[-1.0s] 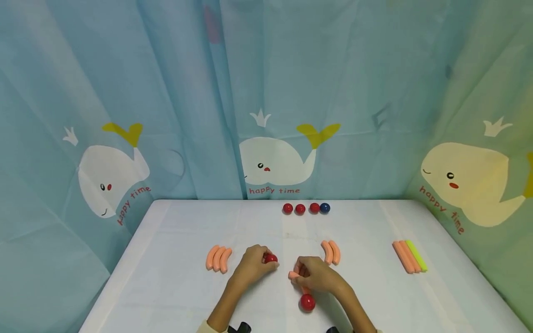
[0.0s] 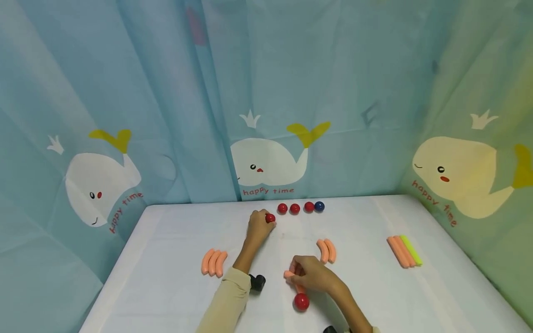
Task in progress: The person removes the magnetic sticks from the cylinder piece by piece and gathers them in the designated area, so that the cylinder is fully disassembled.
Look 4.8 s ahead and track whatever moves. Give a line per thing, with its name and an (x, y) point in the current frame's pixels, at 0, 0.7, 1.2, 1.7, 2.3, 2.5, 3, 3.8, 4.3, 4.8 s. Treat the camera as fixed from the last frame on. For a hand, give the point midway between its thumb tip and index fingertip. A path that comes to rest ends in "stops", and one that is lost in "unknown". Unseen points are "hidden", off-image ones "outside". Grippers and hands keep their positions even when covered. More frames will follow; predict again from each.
red magnetic ball: (270, 218) (272, 207) stops
red magnetic ball: (301, 302) (301, 302) (301, 302) (301, 302) (301, 302) (294, 298) (277, 279) (275, 265) stops
curved peach magnetic stick: (296, 279) (294, 279) (294, 278) (294, 279) (293, 277) (292, 275) (293, 274) (290, 268) stops
left hand: (283, 220) (282, 208) (282, 208) (280, 208) (279, 213) (279, 217) (283, 236) (288, 259) (288, 264) (288, 264)
right hand: (299, 277) (299, 277) (298, 277) (298, 277) (298, 275) (298, 270) (301, 262) (305, 257) (294, 267) (294, 268)

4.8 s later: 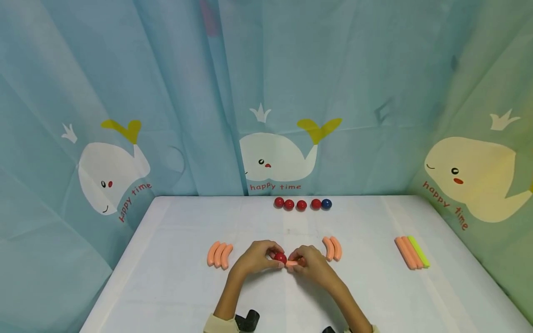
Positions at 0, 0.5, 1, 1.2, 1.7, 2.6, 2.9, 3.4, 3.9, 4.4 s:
red magnetic ball: (281, 259) (280, 259) (274, 255) (274, 255) (270, 230) (269, 202) stops
left hand: (293, 260) (294, 260) (289, 256) (289, 255) (282, 229) (280, 200) stops

